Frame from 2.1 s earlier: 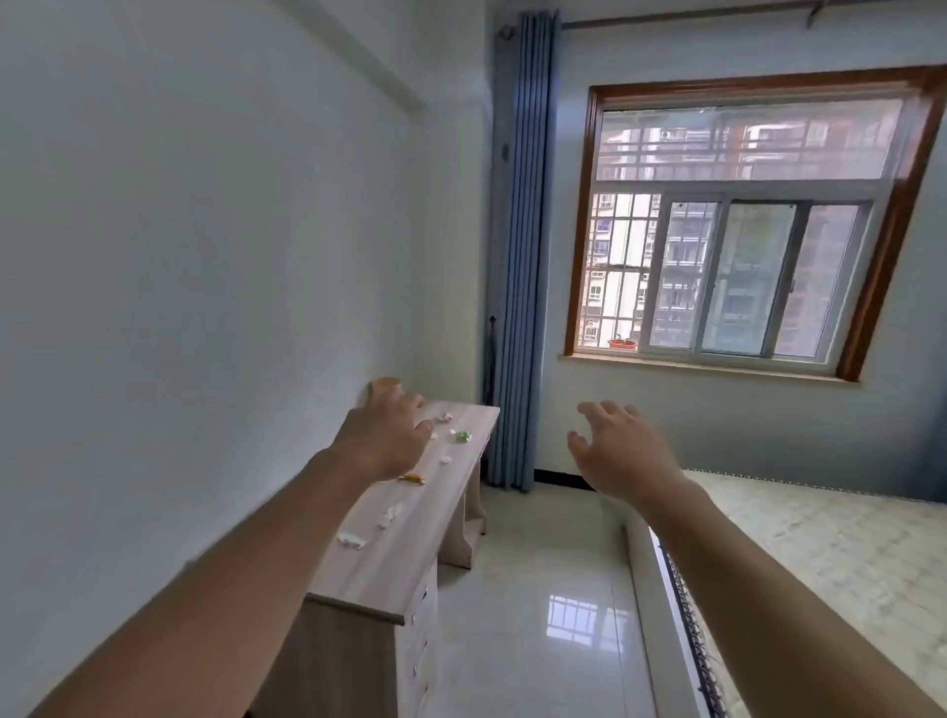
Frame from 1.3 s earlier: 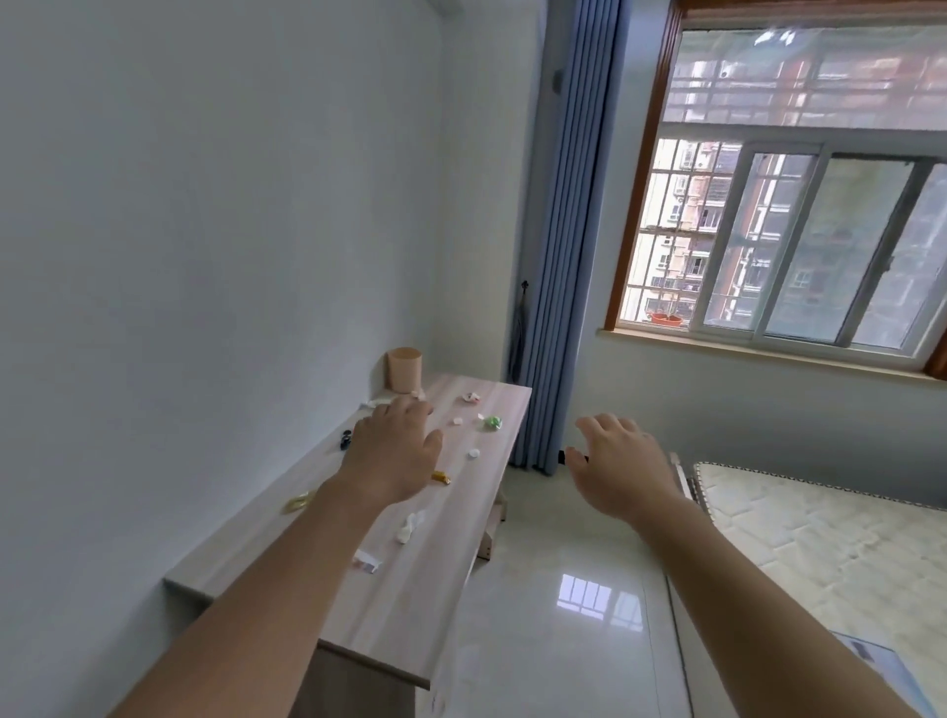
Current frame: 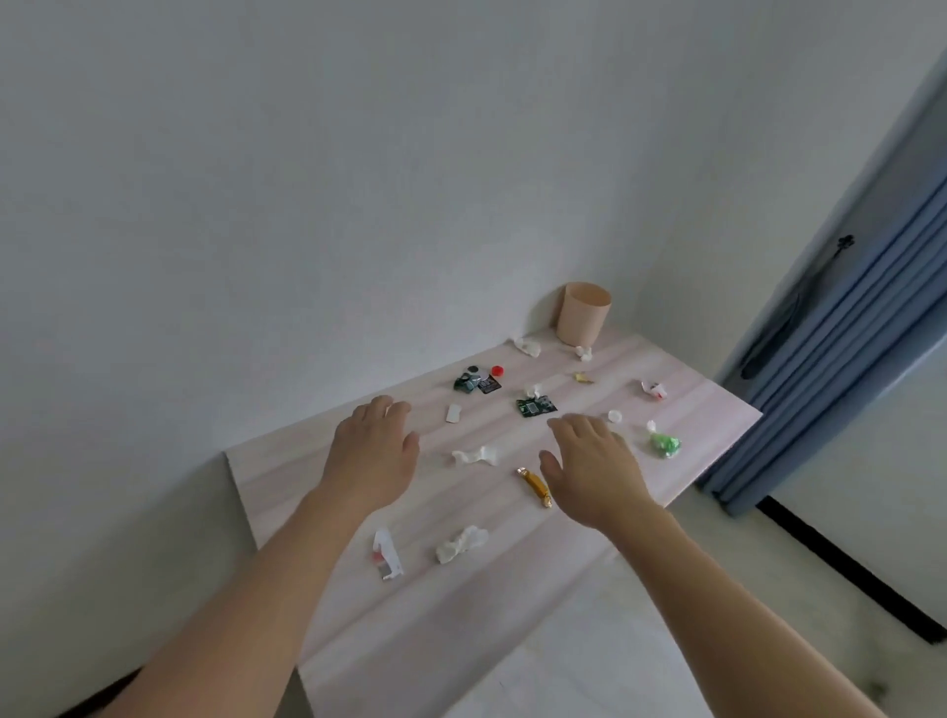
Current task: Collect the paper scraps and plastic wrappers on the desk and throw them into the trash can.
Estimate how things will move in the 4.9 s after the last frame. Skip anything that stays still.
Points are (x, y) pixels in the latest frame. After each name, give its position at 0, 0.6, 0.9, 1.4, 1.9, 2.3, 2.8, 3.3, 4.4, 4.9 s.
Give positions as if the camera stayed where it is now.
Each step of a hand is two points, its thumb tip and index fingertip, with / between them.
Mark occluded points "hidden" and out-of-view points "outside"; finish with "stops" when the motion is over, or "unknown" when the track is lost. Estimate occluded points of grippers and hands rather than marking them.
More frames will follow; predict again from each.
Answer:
white and red wrapper: (386, 554) (386, 554) (386, 554) (393, 556) (386, 543) (379, 519) hidden hidden hidden hidden
left hand: (409, 431)/(405, 409) (368, 482)/(349, 462) (387, 524)/(370, 506) (395, 561)/(387, 543) (380, 542)/(382, 543) (377, 516)/(380, 523) (388, 475)/(386, 488) (395, 461)/(378, 455) (385, 469)/(374, 454) (387, 459)/(388, 451)
right hand: (544, 448)/(550, 418) (458, 463)/(450, 445) (458, 515)/(447, 498) (451, 547)/(448, 546) (466, 525)/(456, 536) (466, 497)/(465, 509) (462, 461)/(466, 453) (458, 451)/(463, 440) (473, 447)/(472, 444) (482, 434)/(467, 436)

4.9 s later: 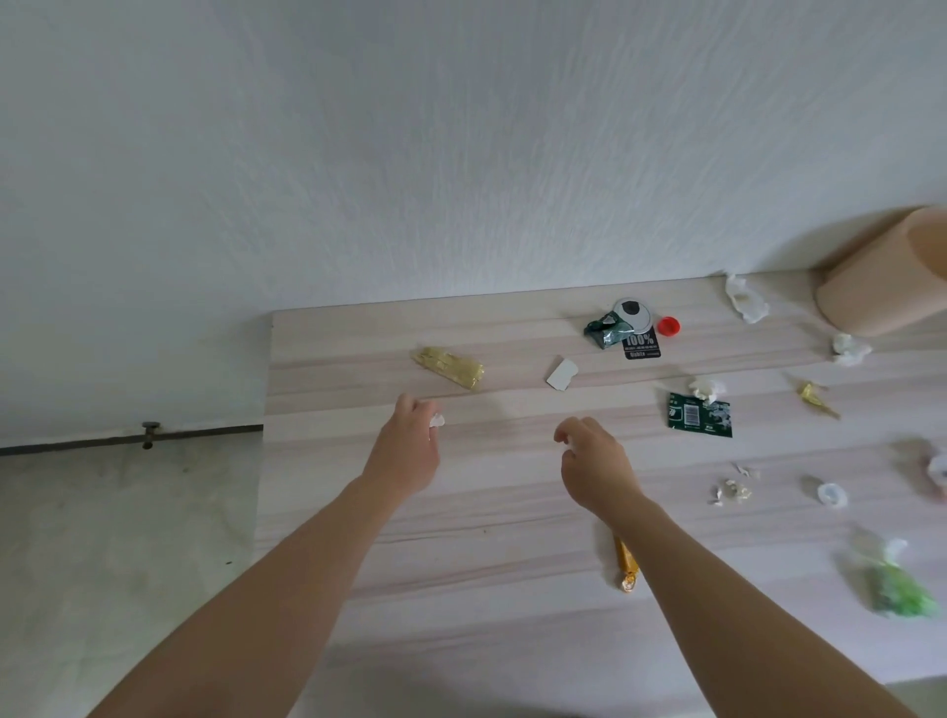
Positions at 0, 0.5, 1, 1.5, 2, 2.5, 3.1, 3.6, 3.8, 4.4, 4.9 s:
crumpled white tissue ball: (436, 420) (448, 394) (445, 398) (443, 403) hidden hidden hidden hidden hidden outside outside
flat gold plastic wrapper: (450, 367) (454, 369) (450, 387) (446, 374) (425, 384) (436, 446) (783, 633) outside outside outside outside
small white paper card: (561, 373) (561, 373) (568, 370) (561, 386) (563, 428) (618, 596) outside outside outside outside outside
left hand: (427, 427)/(437, 412) (461, 387)/(450, 366) (460, 385)/(448, 378) (439, 399)/(444, 387) (409, 435)/(416, 422) (389, 545)/(398, 536) outside outside outside outside outside
right hand: (579, 451)/(557, 439) (558, 391)/(575, 365) (545, 382)/(567, 363) (569, 397)/(558, 386) (560, 429)/(558, 425) (616, 593)/(613, 584) outside outside outside outside outside

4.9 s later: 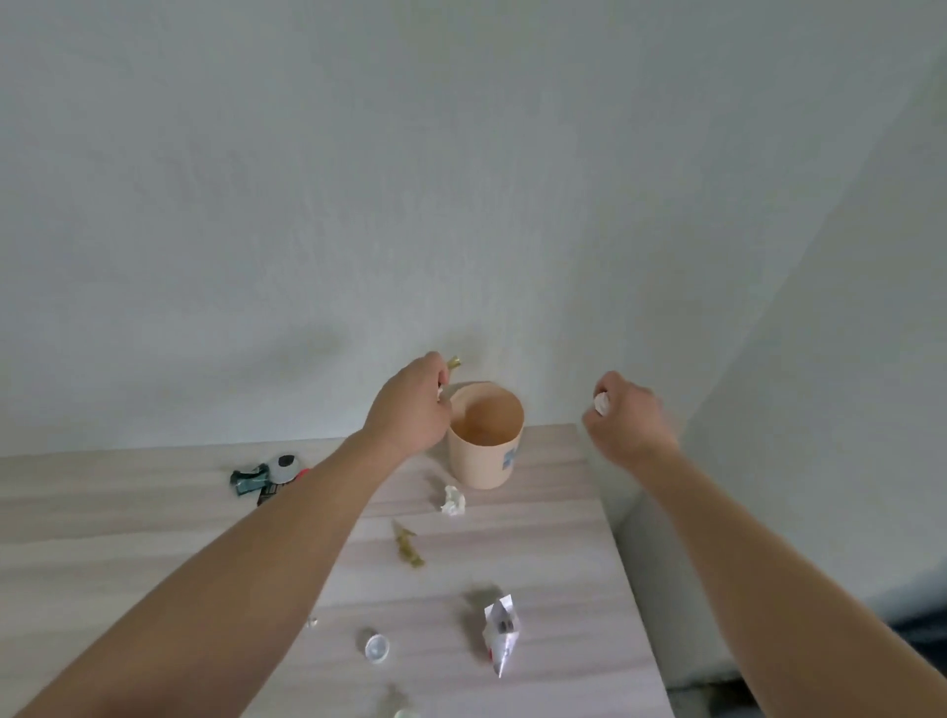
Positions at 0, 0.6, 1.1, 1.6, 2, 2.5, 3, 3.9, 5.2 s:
crumpled white tissue ball: (441, 392) (466, 418) (483, 434) (483, 434) (483, 434) (483, 434) (483, 434) hidden hidden
flat gold plastic wrapper: (453, 363) (477, 372) (455, 412) (432, 453) (432, 453) (432, 453) (433, 449) (492, 405) hidden
small white paper card: (601, 403) (603, 366) (599, 372) (588, 373) (561, 392) (556, 412) (559, 417) (604, 409) (488, 388)
left hand: (434, 395)/(440, 385) (482, 377)/(490, 367) (501, 391)/(486, 358) (458, 386)/(446, 352) (417, 432)/(410, 400) (421, 456)/(429, 434) (419, 451)/(429, 444) (482, 401)/(504, 386) (343, 400)/(335, 371)
right hand: (600, 408)/(599, 400) (601, 372)/(602, 366) (598, 378)/(597, 374) (585, 378)/(584, 372) (559, 398)/(558, 393) (553, 416)/(552, 412) (555, 422)/(555, 417) (602, 414)/(601, 409) (476, 391)/(483, 384)

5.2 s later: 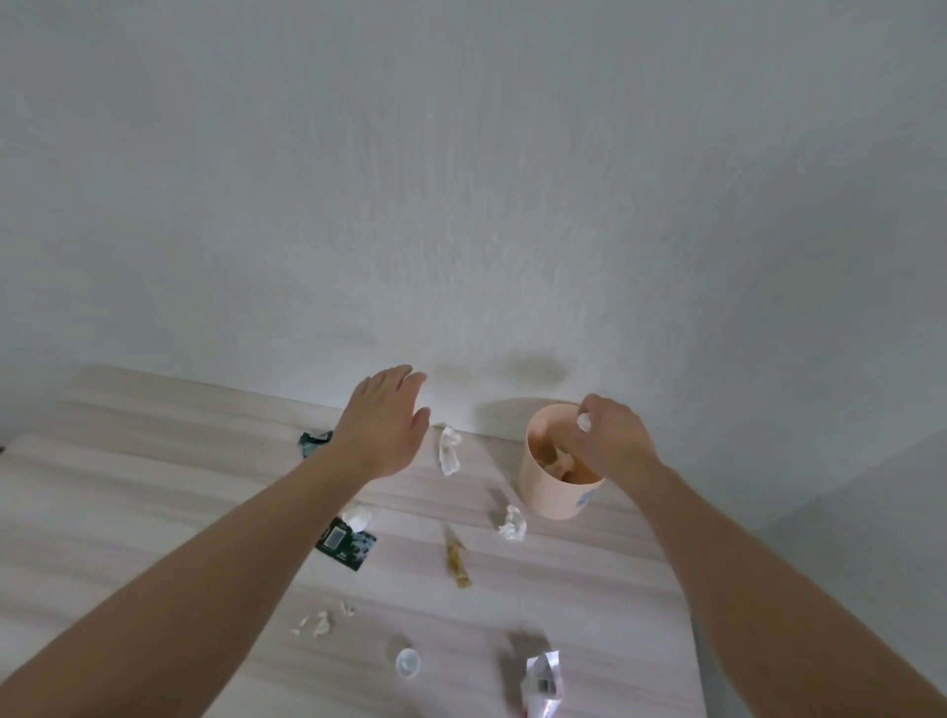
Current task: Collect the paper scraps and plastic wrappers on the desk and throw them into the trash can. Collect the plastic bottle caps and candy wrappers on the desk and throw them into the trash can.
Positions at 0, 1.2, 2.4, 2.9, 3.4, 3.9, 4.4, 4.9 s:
silver, white and red wrapper: (542, 684) (542, 684) (542, 684) (531, 689) outside hidden hidden hidden
left hand: (424, 404)/(421, 369) (406, 448)/(398, 411) outside/(395, 716) outside outside outside outside outside
right hand: (571, 423)/(579, 416) (571, 453)/(586, 413) outside/(543, 697) (526, 716)/(532, 668) (521, 712)/(527, 715) outside outside/(420, 695) (396, 688)/(413, 639)

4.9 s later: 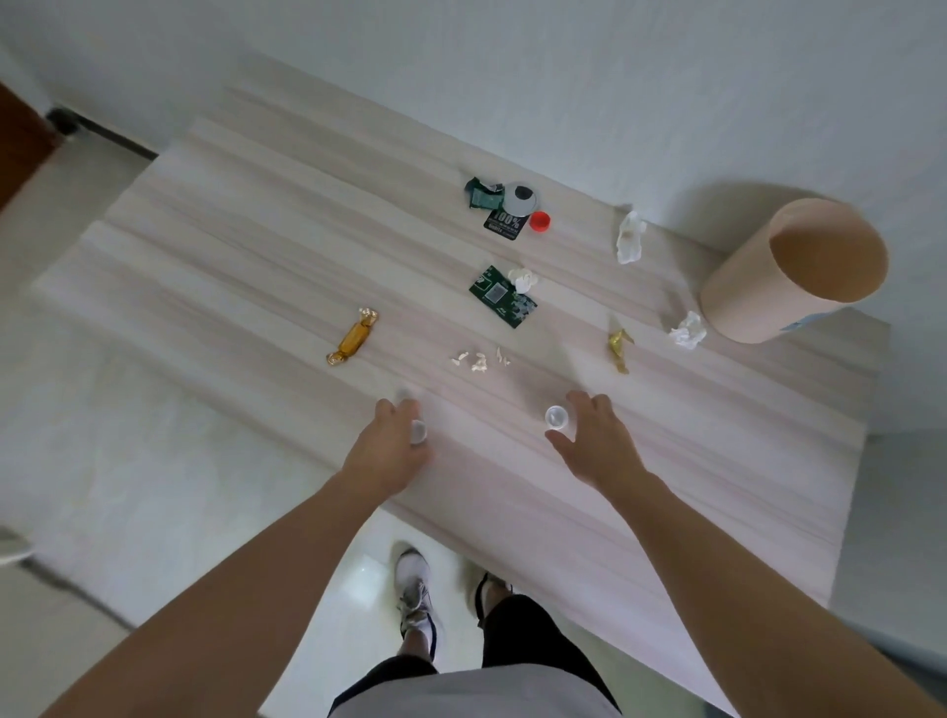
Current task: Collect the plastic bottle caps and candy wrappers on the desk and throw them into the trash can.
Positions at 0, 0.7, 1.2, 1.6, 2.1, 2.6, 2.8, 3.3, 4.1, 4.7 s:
orange-gold twisted candy wrapper: (354, 338) (354, 338) (354, 338) (354, 338) (365, 325) (377, 328) (387, 323) (436, 312) (623, 242) (835, 193)
left hand: (425, 443)/(414, 419) (423, 433)/(411, 426) (425, 386)/(411, 398) (399, 354)/(392, 362) (363, 343)/(352, 311) (379, 339)/(368, 317) (388, 331)/(377, 311) (441, 323)/(431, 297) (631, 257)/(627, 219) (848, 204)/(851, 171)
right hand: (550, 432)/(569, 400) (560, 425)/(564, 416) (572, 377)/(583, 392) (584, 358)/(587, 351) (601, 352)/(630, 321) (605, 351)/(606, 357) (614, 357)/(613, 368) (635, 369)/(634, 373) (879, 337)/(877, 334) outside

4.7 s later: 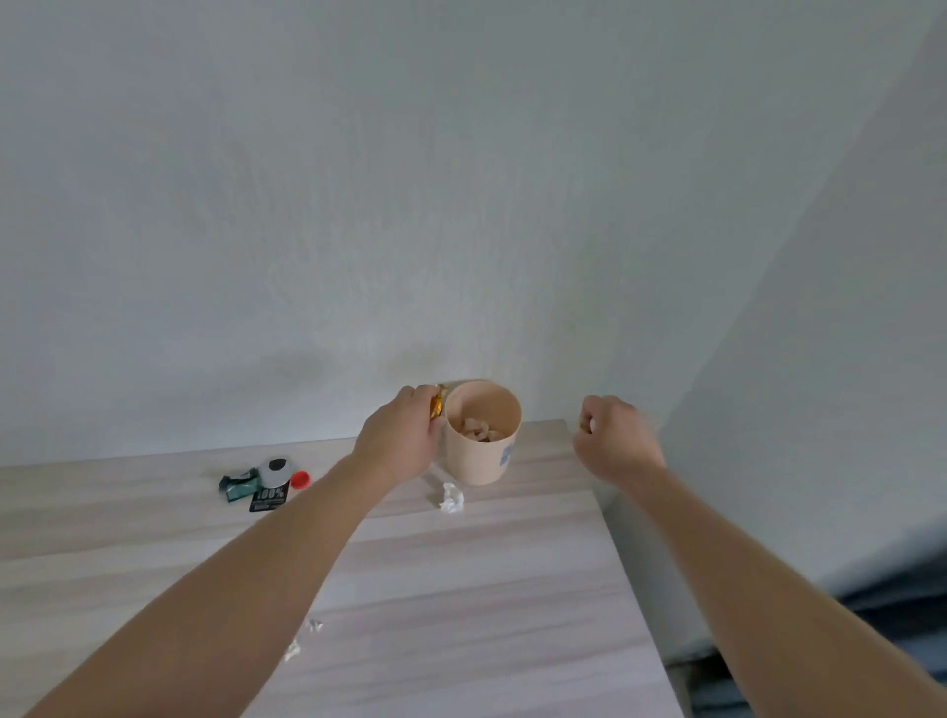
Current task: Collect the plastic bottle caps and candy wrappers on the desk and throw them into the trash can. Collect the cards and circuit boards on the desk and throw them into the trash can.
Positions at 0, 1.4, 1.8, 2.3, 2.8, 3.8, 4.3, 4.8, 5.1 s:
left hand: (439, 411)/(434, 391) (504, 394)/(493, 358) (465, 385)/(452, 356) (375, 399)/(363, 372) (338, 403)/(327, 379) (308, 433)/(290, 400) (218, 521)/(206, 482) (191, 503)/(183, 471) (224, 480)/(219, 457)
right hand: (594, 434)/(590, 434) (604, 409)/(602, 408) (588, 405)/(587, 405) (506, 391)/(509, 389) (464, 400)/(469, 386) (479, 388)/(485, 354) (436, 460)/(445, 425) (371, 471)/(384, 444) (364, 451)/(370, 427)

